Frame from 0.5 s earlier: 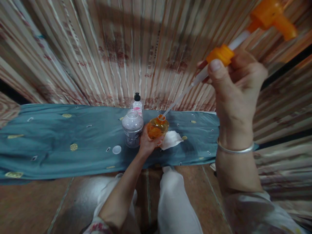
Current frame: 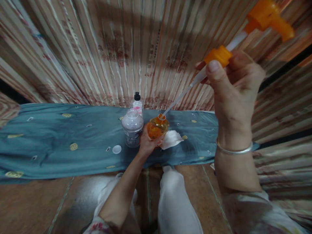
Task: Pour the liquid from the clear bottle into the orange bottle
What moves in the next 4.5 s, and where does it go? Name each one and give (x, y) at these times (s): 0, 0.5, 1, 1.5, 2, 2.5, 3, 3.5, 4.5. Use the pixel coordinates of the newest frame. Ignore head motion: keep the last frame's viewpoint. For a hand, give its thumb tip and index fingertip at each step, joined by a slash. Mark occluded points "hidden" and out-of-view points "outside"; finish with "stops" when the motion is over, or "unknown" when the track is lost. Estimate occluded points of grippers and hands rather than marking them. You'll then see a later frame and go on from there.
orange pump dispenser with tube: (218, 58) (224, 51) (242, 59) (218, 94) (165, 118) (168, 122) (169, 122) (169, 121) (170, 119)
left hand: (163, 136)/(152, 123) (163, 136)/(151, 123) (162, 137)/(150, 124) (161, 138)/(149, 125) (161, 140)/(148, 126) (161, 140)/(147, 126) (162, 140)/(150, 125) (162, 141)/(150, 124) (157, 149)/(145, 129)
right hand: (208, 63)/(205, 64) (220, 53)/(216, 54) (239, 65)/(231, 69) (211, 92)/(216, 95) (168, 117)/(164, 117) (171, 121)/(166, 120) (172, 121)/(167, 116) (167, 124)/(166, 115) (147, 146)/(153, 135)

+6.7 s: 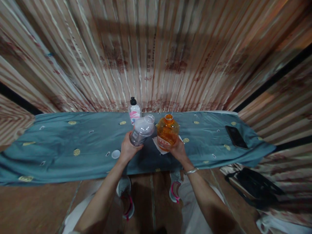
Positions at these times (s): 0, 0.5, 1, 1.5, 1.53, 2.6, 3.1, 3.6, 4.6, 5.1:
orange bottle: (168, 132) (168, 130) (171, 132) (171, 132) (171, 132) (174, 128) (174, 128) (174, 128) (172, 126) (172, 126)
large clear bottle with label: (142, 131) (142, 131) (147, 134) (146, 134) (147, 134) (146, 135) (149, 132) (147, 133) (143, 135) (143, 134)
left hand: (141, 145)/(133, 133) (142, 147)/(134, 136) (148, 150)/(139, 138) (149, 150)/(140, 138) (149, 151)/(140, 138) (151, 155)/(143, 140) unknown
right hand: (159, 143)/(166, 134) (159, 141)/(166, 133) (160, 142)/(168, 133) (161, 143)/(170, 132) (162, 142)/(171, 132) (133, 144)/(151, 116) (136, 136)/(159, 110) (156, 141)/(187, 104) unknown

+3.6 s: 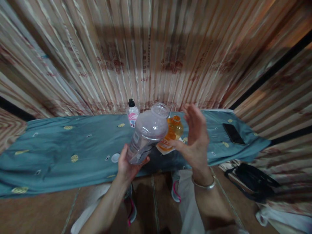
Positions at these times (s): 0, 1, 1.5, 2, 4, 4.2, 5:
large clear bottle with label: (147, 135) (142, 137) (142, 137) (141, 136) (136, 134) stops
left hand: (129, 143)/(138, 141) (126, 145)/(132, 143) unknown

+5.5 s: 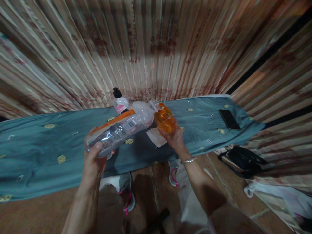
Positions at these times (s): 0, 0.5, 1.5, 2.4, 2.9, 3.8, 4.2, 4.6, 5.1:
large clear bottle with label: (120, 129) (119, 130) (123, 126) (127, 125) (127, 125) (134, 125) (135, 123) (136, 124) (129, 125)
left hand: (103, 141)/(98, 131) (103, 140)/(99, 134) (109, 137)/(106, 129) (114, 136)/(110, 127) (113, 136)/(109, 128) (119, 135)/(113, 126) (121, 134)/(114, 126) (122, 134)/(117, 125) (115, 136)/(111, 128)

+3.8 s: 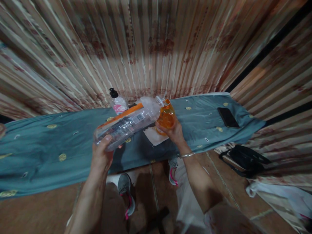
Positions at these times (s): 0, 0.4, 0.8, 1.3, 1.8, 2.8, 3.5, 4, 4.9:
large clear bottle with label: (129, 124) (130, 122) (130, 122) (124, 124) (119, 125) (119, 124) (120, 124) (122, 124) (123, 124)
left hand: (113, 133)/(109, 125) (115, 132)/(110, 124) (116, 132)/(113, 124) (109, 134)/(107, 127) (105, 136)/(102, 127) (104, 137)/(102, 128) (106, 137)/(101, 128) (106, 137)/(99, 129) (107, 137)/(102, 128)

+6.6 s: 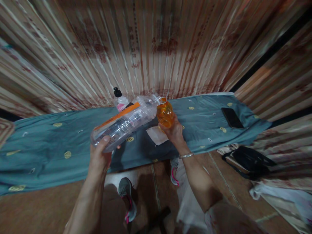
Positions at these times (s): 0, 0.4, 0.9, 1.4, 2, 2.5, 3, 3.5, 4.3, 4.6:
left hand: (110, 134)/(107, 126) (110, 134)/(106, 126) (111, 135)/(102, 126) stops

